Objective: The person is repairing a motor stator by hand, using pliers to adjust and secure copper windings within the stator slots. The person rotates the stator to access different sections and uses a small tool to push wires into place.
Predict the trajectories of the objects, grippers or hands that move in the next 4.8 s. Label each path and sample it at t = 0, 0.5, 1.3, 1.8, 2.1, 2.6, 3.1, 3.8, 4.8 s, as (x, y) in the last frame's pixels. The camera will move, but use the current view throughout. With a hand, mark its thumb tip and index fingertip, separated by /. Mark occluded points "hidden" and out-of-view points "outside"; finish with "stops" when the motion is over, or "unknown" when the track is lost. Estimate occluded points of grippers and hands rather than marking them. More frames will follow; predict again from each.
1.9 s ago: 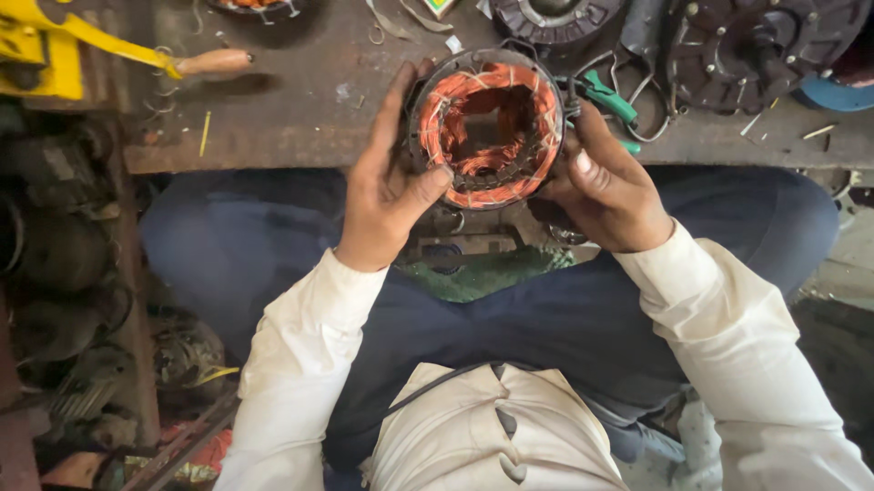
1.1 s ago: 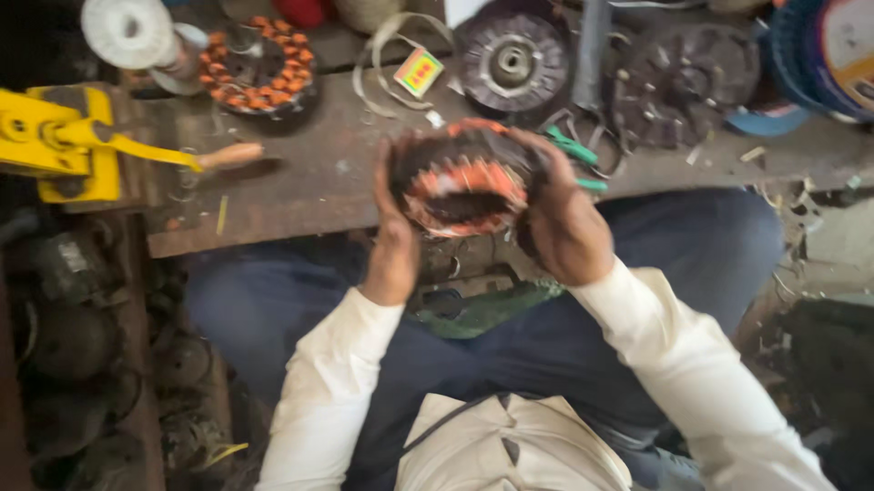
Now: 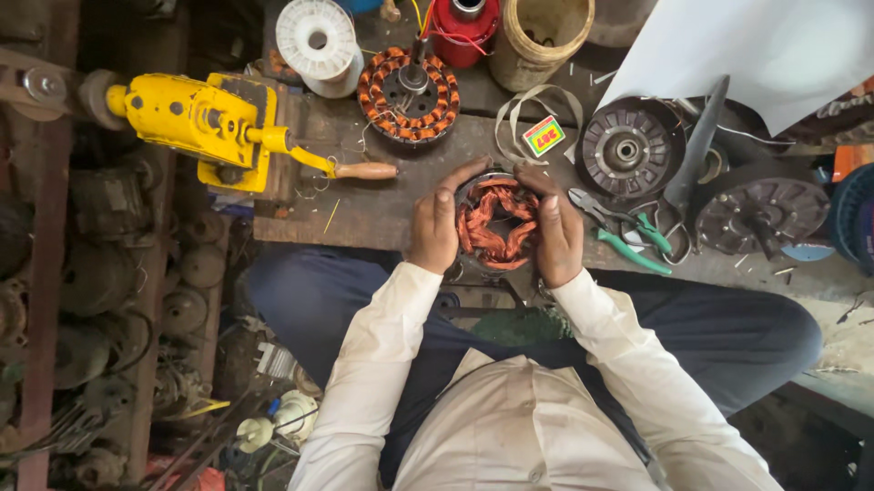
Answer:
copper-wound motor stator with hollow center: (498, 222) (500, 224) (512, 215) (507, 232) (511, 226) (515, 214) (515, 214) (498, 212) (505, 217)
left hand: (442, 191)/(480, 165) (439, 192)/(462, 175) (518, 231)/(501, 221) (482, 211)/(464, 207) (463, 221)/(459, 211) (446, 210)/(458, 194) (378, 205)/(374, 187) (470, 264)/(440, 192) (488, 96)/(480, 85)
right hand: (550, 194)/(523, 177) (553, 196)/(552, 192) (649, 240)/(653, 233) (514, 221)/(531, 200) (532, 213)/(543, 207) (595, 248)/(607, 243) (640, 258)/(647, 255) (550, 211)/(539, 202) (555, 223)/(550, 210)

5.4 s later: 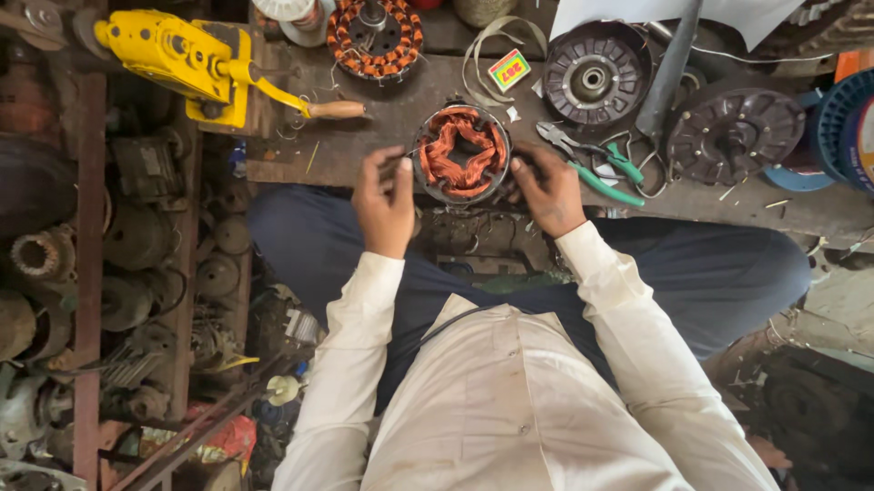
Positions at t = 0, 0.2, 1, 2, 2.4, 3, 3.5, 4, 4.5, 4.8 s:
left hand: (406, 162)/(399, 153) (429, 154)/(417, 139) (442, 115)/(444, 106) (469, 119)/(435, 108) (477, 96)/(440, 97) (453, 92)/(436, 89) (436, 137)/(450, 125) (438, 132)/(436, 150) (439, 137)/(457, 123) (439, 135)/(444, 140)
right hand: (514, 165)/(511, 149) (514, 168)/(511, 152) (512, 176)/(510, 151) (506, 184)/(506, 155) stops

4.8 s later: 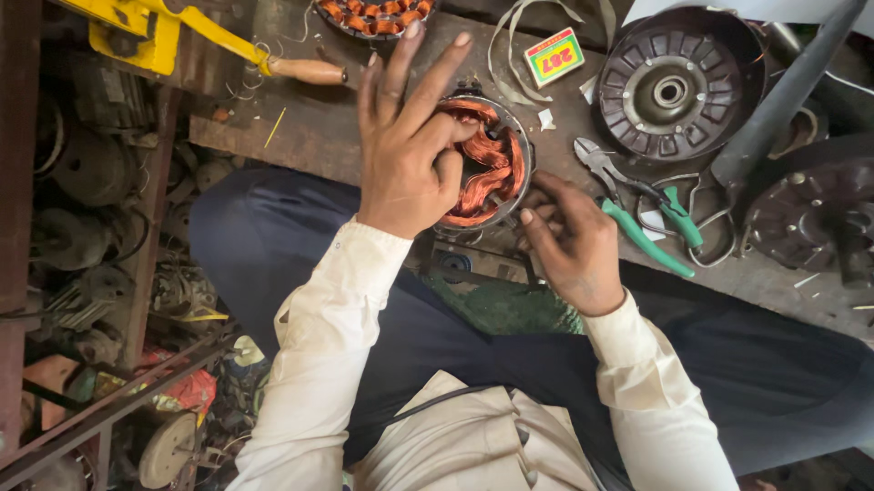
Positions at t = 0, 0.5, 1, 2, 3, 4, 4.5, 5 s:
copper-wound motor stator with hollow center: (470, 162) (470, 162) (468, 162) (430, 189) (483, 158) (498, 143) (482, 154) (481, 159)
left hand: (448, 134)/(454, 144) (455, 140)/(467, 143) (448, 139)/(472, 130) (507, 184)/(502, 132) (490, 205)/(484, 174) (481, 196)/(482, 177) (478, 207)/(476, 179) (490, 197)/(479, 179)
right hand: (528, 215)/(535, 177) (529, 214)/(536, 176) (530, 214)/(537, 176) (537, 177)/(537, 166) (651, 209)/(658, 209) (610, 222)/(613, 209) (599, 227)/(599, 211) (527, 253)/(525, 208)

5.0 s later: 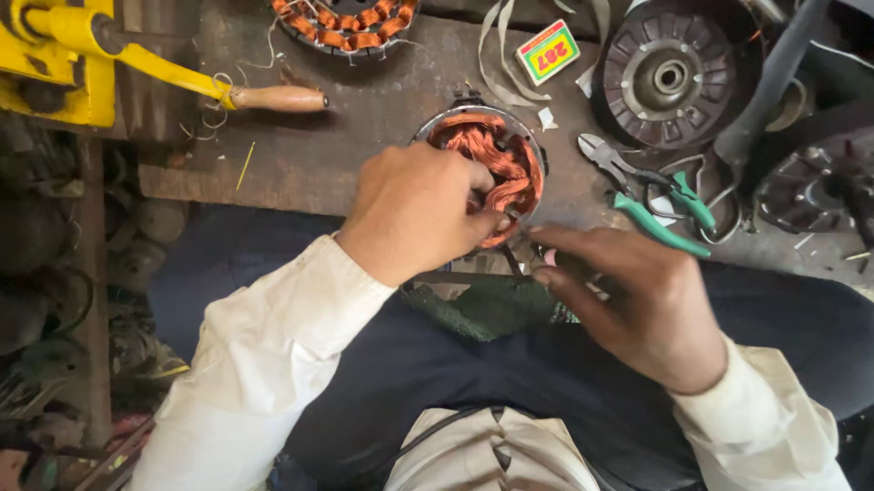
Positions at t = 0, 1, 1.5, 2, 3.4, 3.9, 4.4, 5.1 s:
left hand: (495, 217)/(480, 197) (500, 211)/(482, 205) (492, 210)/(475, 204) (493, 219)/(477, 204) (470, 201)/(477, 176) (462, 224)/(484, 175) (469, 220)/(463, 180) (481, 232)/(469, 193)
right hand: (546, 279)/(540, 232) (521, 259)/(516, 236) (518, 252)/(509, 226) (525, 254)/(504, 232) (496, 279)/(489, 248) (494, 266)/(507, 236) (479, 261)/(498, 239) (501, 233)/(500, 187)

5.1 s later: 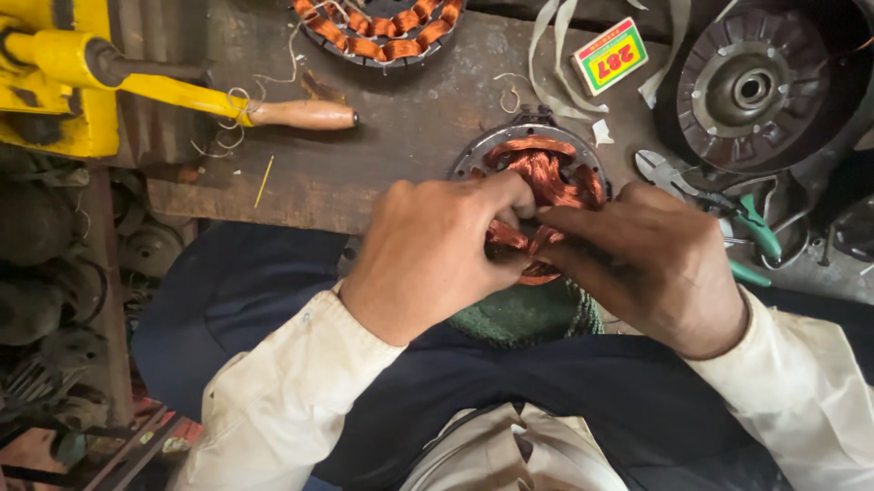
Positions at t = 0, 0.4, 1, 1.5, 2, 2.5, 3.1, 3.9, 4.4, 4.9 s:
left hand: (531, 262)/(519, 219) (531, 254)/(523, 205) (491, 299)/(493, 258) (473, 255)/(480, 221) (501, 245)/(498, 233) (507, 254)/(502, 245) (499, 248)/(508, 234) (502, 256)/(495, 249) (500, 267)/(496, 252) (519, 275)/(509, 250)
right hand: (550, 259)/(554, 213) (553, 256)/(559, 210) (542, 296)/(555, 268) (542, 298)/(552, 266) (542, 294)/(551, 265) (548, 298)/(554, 266) (547, 294)/(556, 264) stops

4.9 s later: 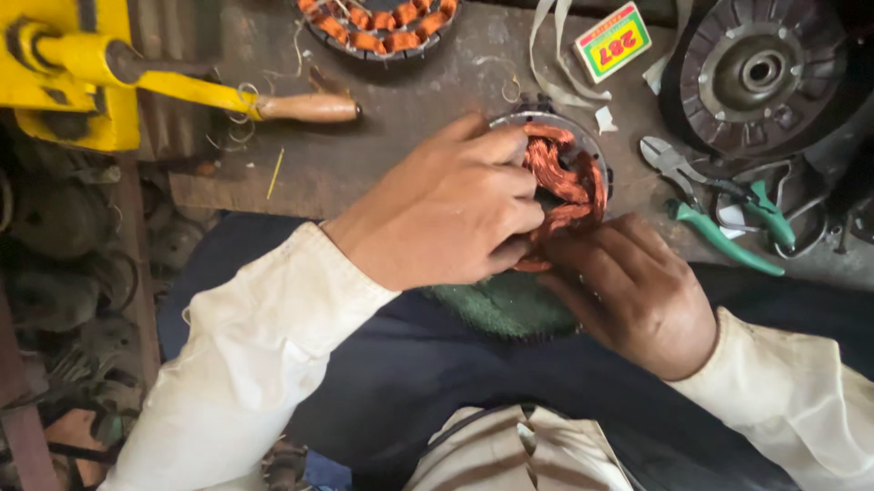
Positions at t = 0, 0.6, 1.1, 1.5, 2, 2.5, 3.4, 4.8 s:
left hand: (520, 259)/(509, 234) (518, 259)/(516, 223) (519, 255)/(519, 217) (540, 264)/(521, 217) (521, 239)/(524, 221) (499, 156)/(487, 145) (488, 210)/(455, 140) (466, 168)/(465, 141)
right hand: (551, 282)/(557, 242) (571, 271)/(618, 220) (567, 272)/(606, 220) (568, 269)/(610, 223) (571, 272)/(609, 225) (593, 254)/(632, 239) (566, 243)/(575, 221) (569, 246)/(574, 222)

